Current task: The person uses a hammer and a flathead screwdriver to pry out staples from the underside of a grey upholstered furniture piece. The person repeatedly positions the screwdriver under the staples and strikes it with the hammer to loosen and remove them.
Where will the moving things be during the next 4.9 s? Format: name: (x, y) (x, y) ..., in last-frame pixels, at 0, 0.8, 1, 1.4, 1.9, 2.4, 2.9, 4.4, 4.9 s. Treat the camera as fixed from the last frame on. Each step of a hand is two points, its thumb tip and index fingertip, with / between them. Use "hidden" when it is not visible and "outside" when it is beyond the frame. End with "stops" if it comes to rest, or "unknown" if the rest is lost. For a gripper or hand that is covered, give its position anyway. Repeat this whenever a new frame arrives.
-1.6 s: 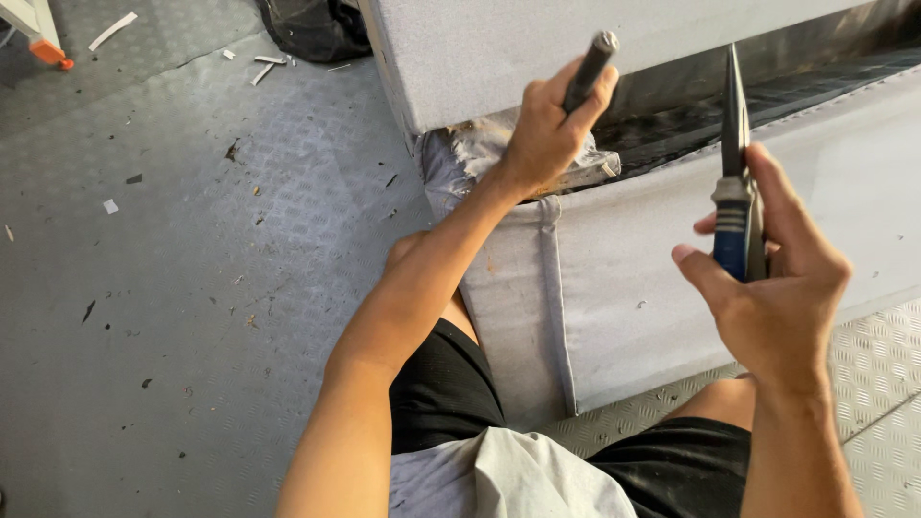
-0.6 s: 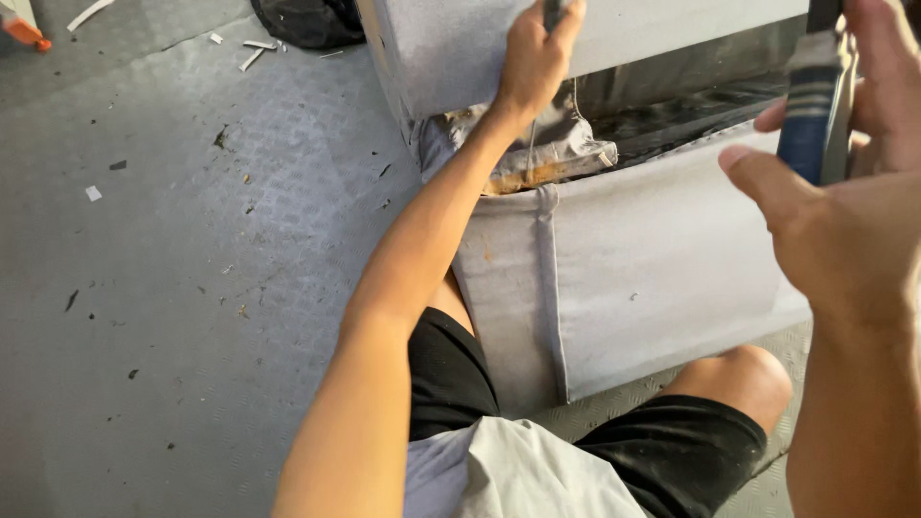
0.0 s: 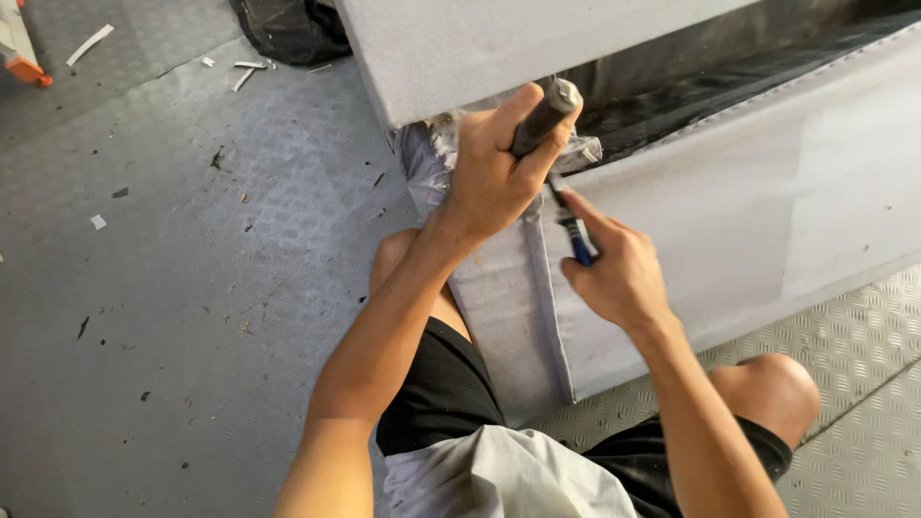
black-handled flathead screwdriver: (537, 125) (506, 235) (513, 236) (500, 211) (494, 195) (500, 191) (491, 187) (537, 122) (574, 142)
blue-handled needle-nose pliers: (570, 224) (537, 283) (536, 285) (535, 281) (536, 278) (540, 277) (538, 277) (538, 279) (680, 236)
left hand: (564, 125)/(546, 138) (489, 231)/(507, 207) (502, 230)/(511, 205) (500, 222)/(496, 192) (501, 200)/(498, 188) (495, 203)/(494, 186) (486, 200)/(499, 191) (577, 114)/(547, 158) (607, 137)/(580, 162)
right hand: (574, 269)/(568, 192) (545, 324)/(535, 256) (541, 324)/(533, 257) (540, 323)/(537, 255) (540, 316)/(542, 255) (543, 314)/(545, 254) (542, 314)/(543, 254) (541, 317)/(544, 257) (654, 261)/(702, 206)

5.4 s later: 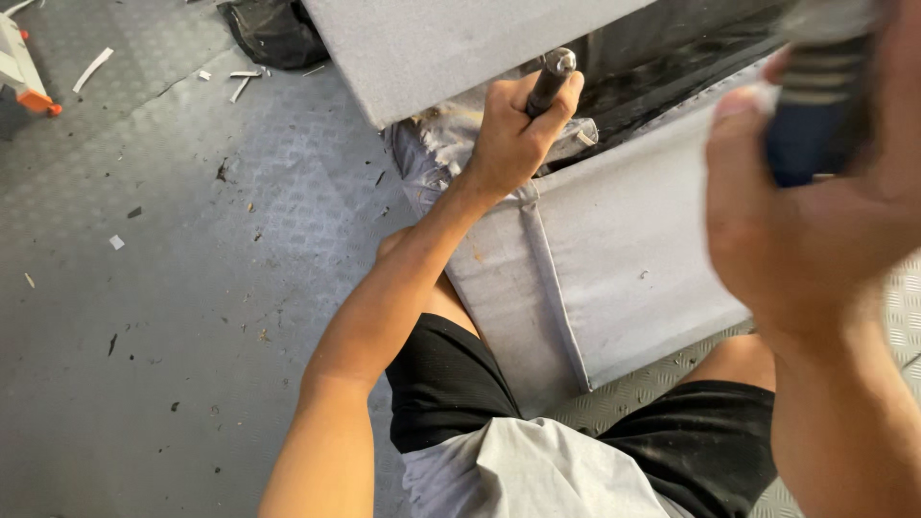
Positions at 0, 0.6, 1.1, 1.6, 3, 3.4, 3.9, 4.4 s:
black-handled flathead screwdriver: (545, 89) (545, 68) (535, 65) (498, 125) (597, 308) (604, 292) stops
blue-handled needle-nose pliers: (820, 72) (658, 45) (618, 53) (809, 71) (649, 331) (708, 360) (643, 342) (656, 358)
left hand: (575, 88)/(559, 124) (571, 64)/(549, 107) (566, 66)/(544, 109) outside/(515, 32) (624, 287)/(591, 287) (633, 266)/(602, 275) (634, 273)/(605, 277) (630, 273)/(604, 278)
right hand: (665, 138)/(636, 44) (662, 58)/(679, 41) (685, 63)/(716, 45) (736, 143)/(784, 95) (619, 361)/(660, 310) (660, 369)/(729, 328) (615, 356)/(661, 320) (622, 364)/(674, 332)

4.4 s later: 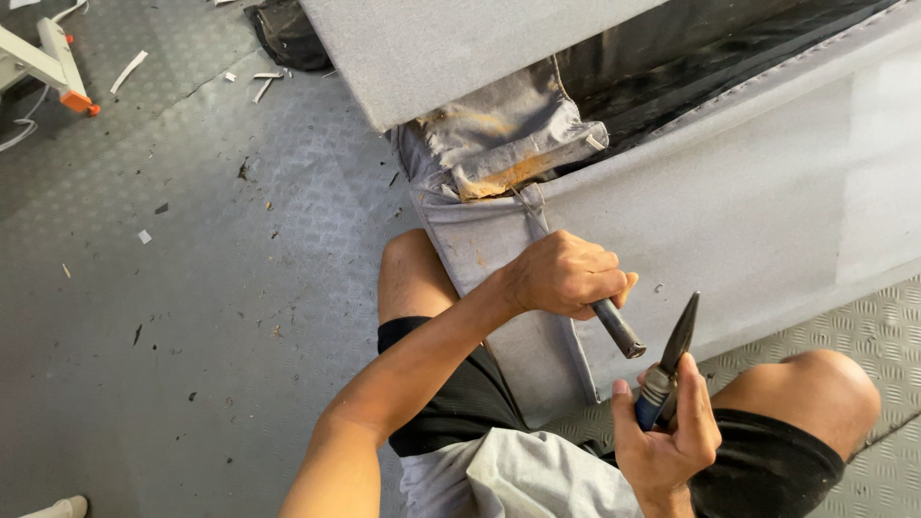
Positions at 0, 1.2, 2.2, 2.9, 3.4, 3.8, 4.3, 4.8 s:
black-handled flathead screwdriver: (606, 311) (618, 301) (431, 226) (481, 172) (485, 173) (480, 172) stops
blue-handled needle-nose pliers: (661, 380) (667, 389) (633, 311) (536, 235) (539, 228) (539, 231) (538, 236) (691, 307)
left hand: (634, 290)/(606, 293) (624, 281)/(605, 282) (516, 180)/(510, 186) (493, 182)/(478, 166) (495, 180)/(480, 173) (492, 182)/(477, 176) (493, 184)/(477, 167) (502, 178)/(471, 180)
right hand: (625, 383)/(682, 354) (624, 382)/(681, 358) (610, 339)/(637, 282) (552, 277)/(545, 223) (544, 256)/(548, 215) (546, 252)/(554, 229) (525, 256)/(530, 254) (669, 308)/(669, 295)

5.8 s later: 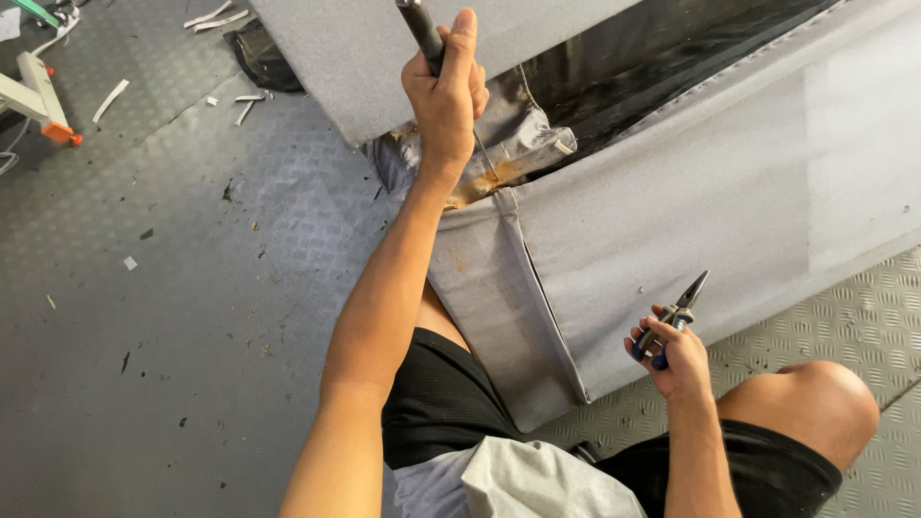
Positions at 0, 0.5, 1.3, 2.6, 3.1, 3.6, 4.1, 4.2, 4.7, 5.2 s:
black-handled flathead screwdriver: (432, 52) (507, 115) (545, 151) (399, 80) (440, 110) (491, 106) (520, 101) (523, 103) (515, 102) (497, 109)
blue-handled needle-nose pliers: (675, 318) (667, 306) (611, 227) (662, 326) (648, 339) (650, 269) (672, 70) (600, 138) (690, 54) (709, 123)
left hand: (466, 24)/(453, 82) (543, 105)/(532, 138) (579, 157)/(559, 170) (429, 59)/(431, 106) (470, 86)/(465, 134) (522, 93)/(516, 128) (549, 96)/(550, 103) (551, 101)/(548, 104) (543, 97)/(548, 101) outside/(491, 0)
right hand: (653, 322)/(655, 311) (636, 324)/(666, 285) (630, 234)/(651, 136) (629, 365)/(673, 296) (617, 375)/(658, 311) (629, 296)/(667, 230) (543, 131)/(552, 26) (568, 156)/(569, 56) (578, 186)/(497, 68) (670, 208)/(714, 55)

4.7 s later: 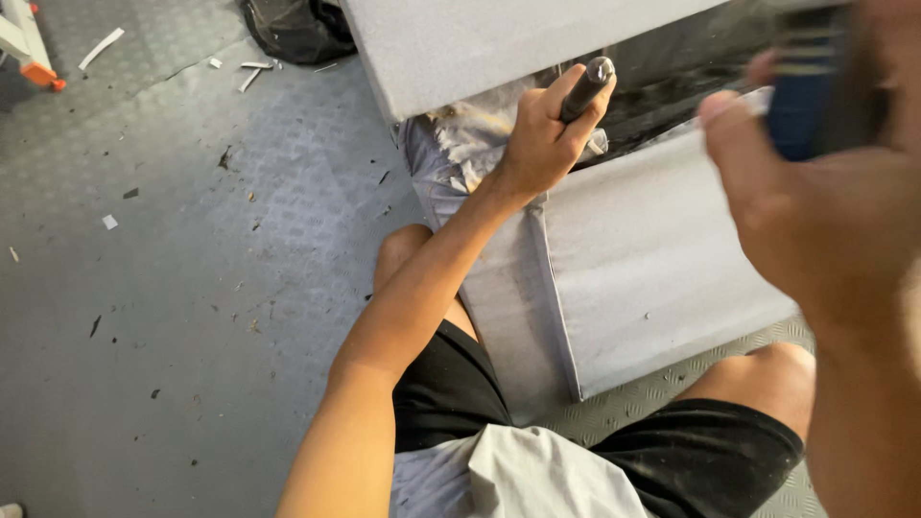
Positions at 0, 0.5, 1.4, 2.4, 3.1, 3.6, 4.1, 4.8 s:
black-handled flathead screwdriver: (578, 98) (538, 106) (571, 34) (538, 11) (618, 312) (621, 301) (629, 284) (632, 294)
blue-handled needle-nose pliers: (809, 65) (792, 132) outside (727, 113) (679, 322) (665, 338) (810, 448) (718, 443)
left hand: (607, 97)/(610, 101) outside/(550, 1) (599, 25)/(593, 51) outside/(553, 36) (647, 290)/(612, 283) (647, 281)/(617, 277) (656, 261)/(629, 263) (654, 268)/(622, 268)
right hand: (663, 177)/(617, 56) (737, 208)/(811, 72) (698, 29)/(720, 1) (673, 177)/(746, 55) (644, 344)/(697, 297) (631, 358)/(681, 313) (711, 378)/(799, 375) (639, 370)/(706, 357)

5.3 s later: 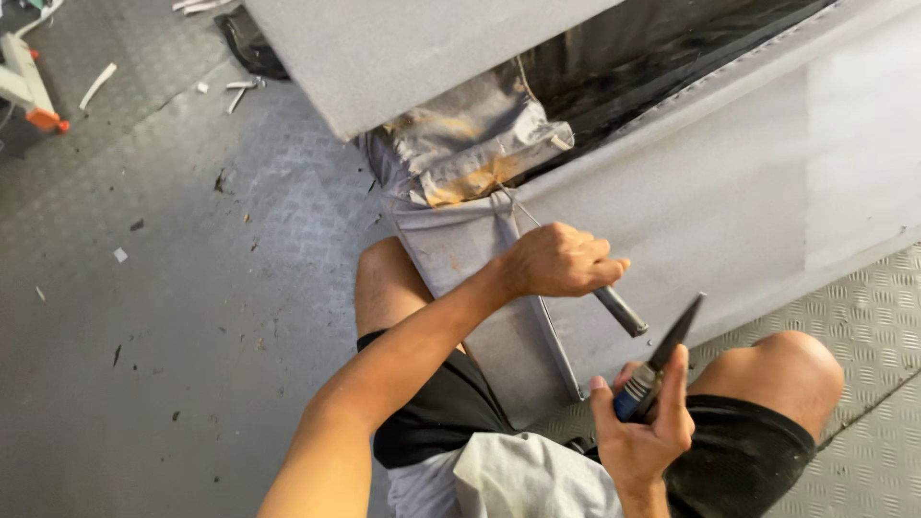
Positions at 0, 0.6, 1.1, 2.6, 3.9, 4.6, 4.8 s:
black-handled flathead screwdriver: (606, 296) (561, 253) (487, 165) (477, 159) stops
blue-handled needle-nose pliers: (646, 378) (653, 388) (625, 320) (548, 235) stops
left hand: (621, 267)/(601, 267) (583, 267)/(573, 268) (501, 181)/(480, 175) (495, 184)/(471, 154) stops
right hand: (602, 380)/(682, 343) (610, 399)/(687, 362) (602, 345)/(621, 291) (560, 268)/(542, 216) (552, 270)/(543, 212) (552, 271)/(546, 218) (554, 273)/(547, 220)

